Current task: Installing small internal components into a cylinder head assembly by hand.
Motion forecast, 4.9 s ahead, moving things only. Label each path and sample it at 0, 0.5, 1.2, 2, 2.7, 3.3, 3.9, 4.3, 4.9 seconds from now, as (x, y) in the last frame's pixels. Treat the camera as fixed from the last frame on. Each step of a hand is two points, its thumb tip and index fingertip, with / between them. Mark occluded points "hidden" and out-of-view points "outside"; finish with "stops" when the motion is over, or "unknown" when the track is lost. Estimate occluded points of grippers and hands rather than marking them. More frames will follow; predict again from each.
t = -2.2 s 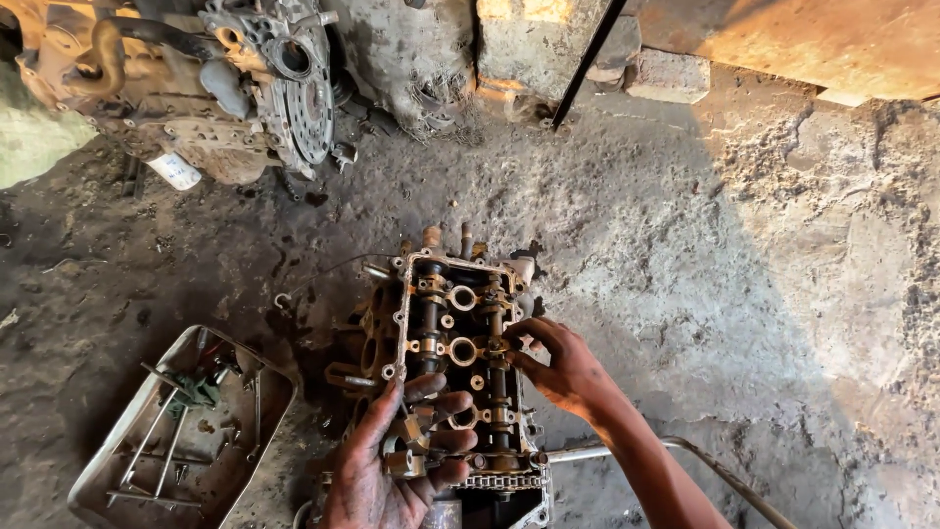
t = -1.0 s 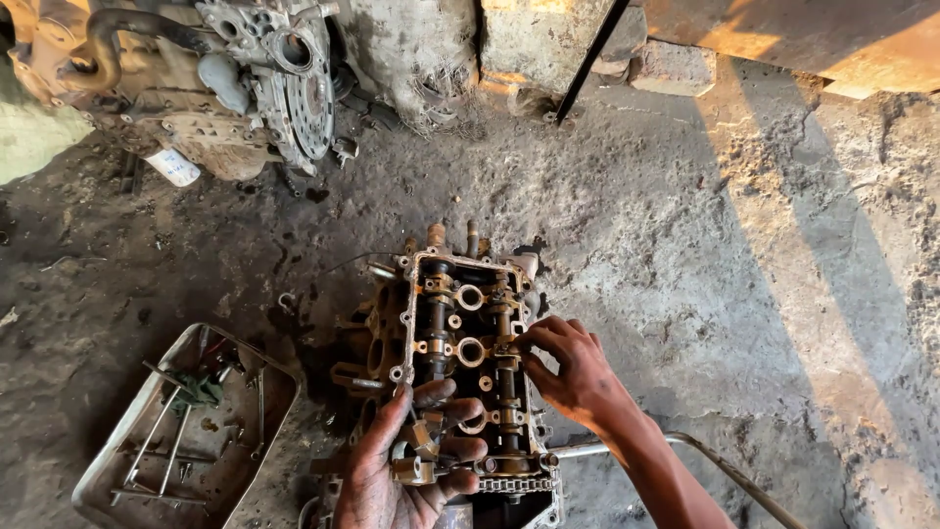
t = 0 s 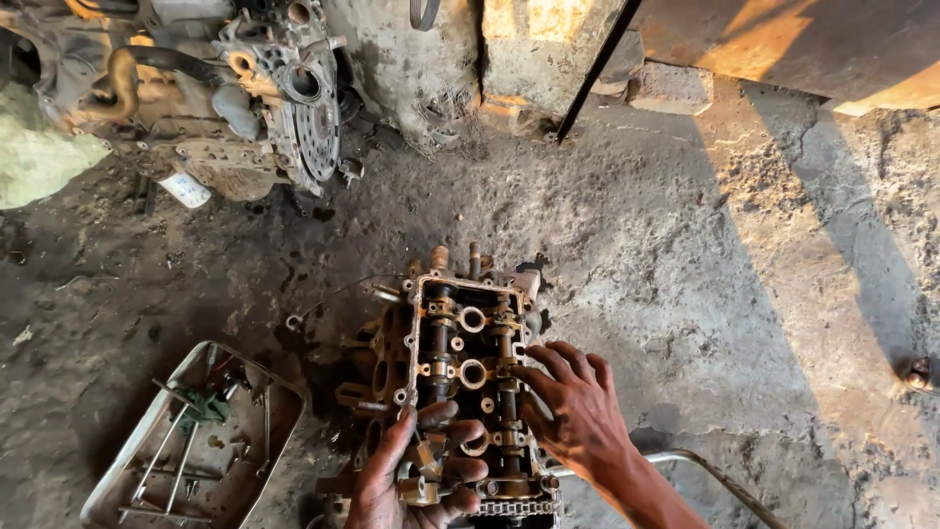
right hand: (520, 405)/(510, 368) (529, 376)/(525, 370) (526, 373)/(539, 377) (519, 367)/(540, 378) (501, 370)/(514, 362) (501, 373)/(519, 373) (497, 375)/(507, 350) (496, 372)/(511, 354) (489, 370)/(517, 377)

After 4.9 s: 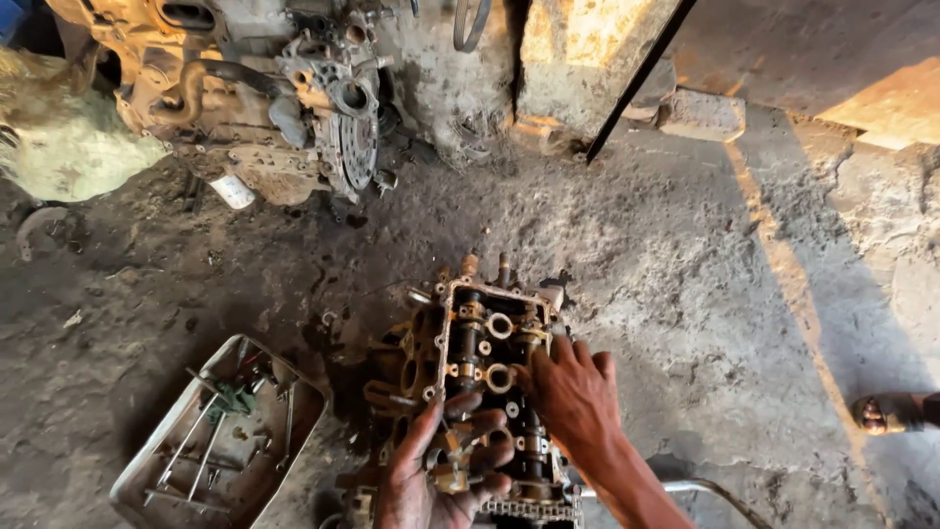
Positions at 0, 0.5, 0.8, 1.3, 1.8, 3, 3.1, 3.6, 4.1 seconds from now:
camshaft bearing cap with bolts: (454, 442) (456, 439) (460, 445) (469, 455) (478, 466) (560, 404) (569, 390) (553, 438) (552, 448)
camshaft bearing cap with bolts: (451, 478) (461, 472) hidden hidden hidden hidden hidden (489, 473) (489, 471)
left hand: (435, 403)/(480, 399) (430, 403)/(478, 397) (407, 401)/(457, 403) (524, 481)/(468, 394) (412, 395)/(510, 433) (442, 397)/(524, 441) (449, 395)/(522, 439) (458, 392)/(518, 422) (460, 392)/(519, 418)
right hand: (518, 376)/(545, 385) (527, 392)/(540, 394) (456, 476)/(438, 408) (449, 472)/(441, 434) (471, 494)/(479, 455) (554, 418)/(564, 380) (561, 411)/(577, 381) (549, 457)/(548, 433) (543, 462)/(545, 441)

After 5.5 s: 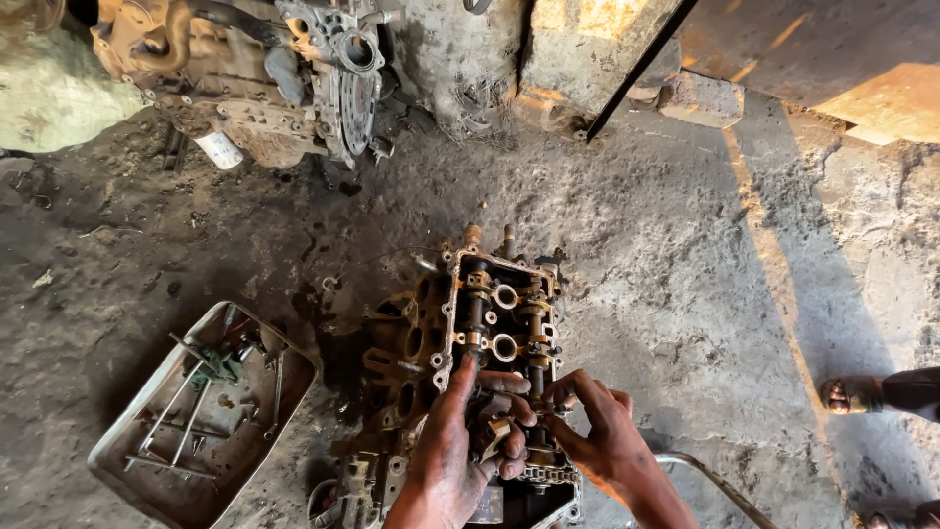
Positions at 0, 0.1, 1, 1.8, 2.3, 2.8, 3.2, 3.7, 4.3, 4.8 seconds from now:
camshaft bearing cap with bolts: (495, 436) (494, 440) (495, 437) (496, 437) (491, 440) (487, 439) (490, 439) (488, 442) (493, 431) (502, 414)
left hand: (467, 356)/(525, 386) (469, 357)/(525, 387) (473, 359)/(528, 389) (474, 355)/(529, 389) (466, 362)/(520, 389) (465, 360)/(518, 389) (466, 363)/(519, 388) (460, 361)/(516, 389) (446, 360)/(506, 378) (450, 358)/(508, 368)
right hand: (548, 421)/(549, 407) (548, 424)/(547, 406) (536, 421)/(537, 403) (531, 410)/(542, 406) (526, 410)/(545, 416) (562, 430)/(569, 422) (552, 425)/(570, 429) (547, 416)/(565, 425) (546, 406)/(566, 410) (521, 445)/(539, 405)

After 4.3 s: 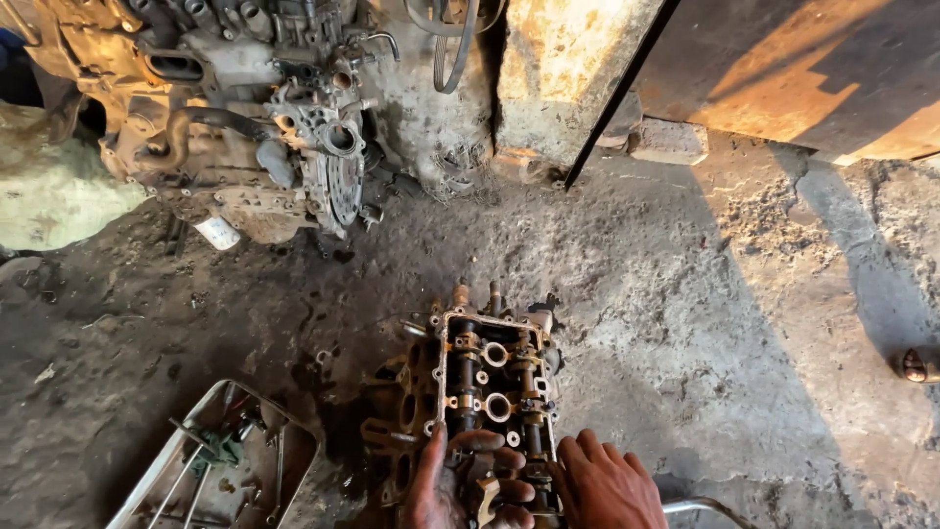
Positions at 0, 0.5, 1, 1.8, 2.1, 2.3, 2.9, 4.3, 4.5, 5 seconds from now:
camshaft bearing cap with bolts: (486, 497) (494, 478) (492, 481) (491, 489) (483, 484) (501, 453) (470, 397) (462, 398) (461, 397) hidden
left hand: (433, 426)/(496, 439) (438, 424)/(496, 428) (438, 424)/(498, 423) (471, 476)/(485, 469) (458, 466)/(469, 461) (436, 471)/(468, 460) (410, 481)/(458, 482) (411, 482)/(456, 480) (412, 482)/(455, 481) (403, 470)/(454, 475)
right hand: (542, 463)/(564, 465) (515, 510)/(532, 464) (485, 523)/(491, 449) (474, 517)/(495, 465) (473, 509)/(478, 469) (478, 476)/(480, 440) (470, 405)/(466, 383) (460, 398)/(463, 396) (460, 395)/(475, 401) (451, 387)/(474, 393)

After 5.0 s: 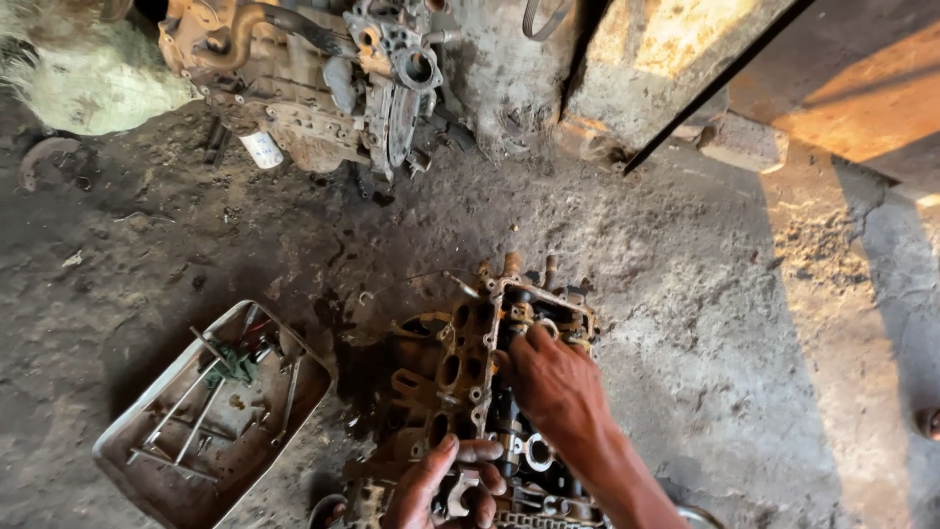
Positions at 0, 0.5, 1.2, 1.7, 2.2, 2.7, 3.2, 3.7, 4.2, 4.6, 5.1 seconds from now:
camshaft bearing cap with bolts: (461, 491) (467, 455) (478, 466) (513, 462) (529, 453) (530, 454) (539, 447) (525, 445) (516, 444) stops
left hand: (450, 435)/(499, 450) (407, 418)/(484, 405) (464, 464)/(498, 398) (527, 476)/(476, 385) (537, 463)/(483, 358) (530, 472)/(497, 357) (529, 474)/(501, 389) (515, 464)/(507, 420) (487, 450)/(501, 416) (483, 453)/(498, 418) (483, 451)/(499, 423)
right hand: (500, 358)/(523, 369) (498, 356)/(526, 379) (504, 371)/(520, 367) (502, 368)/(518, 377) (528, 375)/(536, 382) (547, 471)/(526, 429) (555, 462)/(543, 430) (544, 463)/(537, 434) (535, 454)/(531, 429) (531, 461)/(530, 437) (530, 462)/(529, 439)

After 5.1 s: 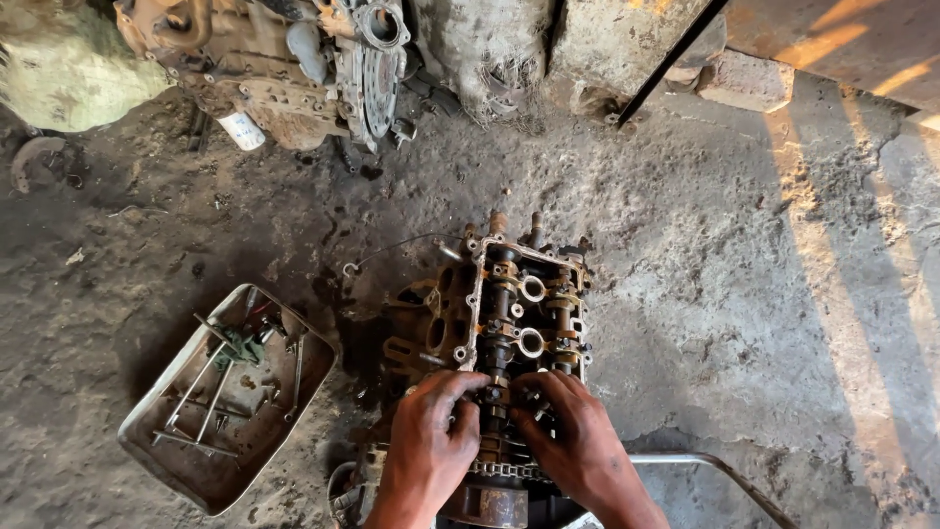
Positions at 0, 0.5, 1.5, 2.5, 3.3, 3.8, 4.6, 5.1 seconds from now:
left hand: (468, 405)/(483, 377) (494, 416)/(486, 384) (478, 412)/(468, 353) (502, 406)/(490, 380) (501, 401)/(488, 374) (490, 399)/(485, 372) (490, 398)/(486, 381) (491, 399)/(492, 380)
right hand: (512, 411)/(512, 389) (515, 407)/(518, 377) (503, 407)/(515, 362) (506, 410)/(507, 372) (509, 400)/(528, 416) (508, 406)/(528, 400) (507, 391)/(525, 412) (507, 388)/(525, 416)

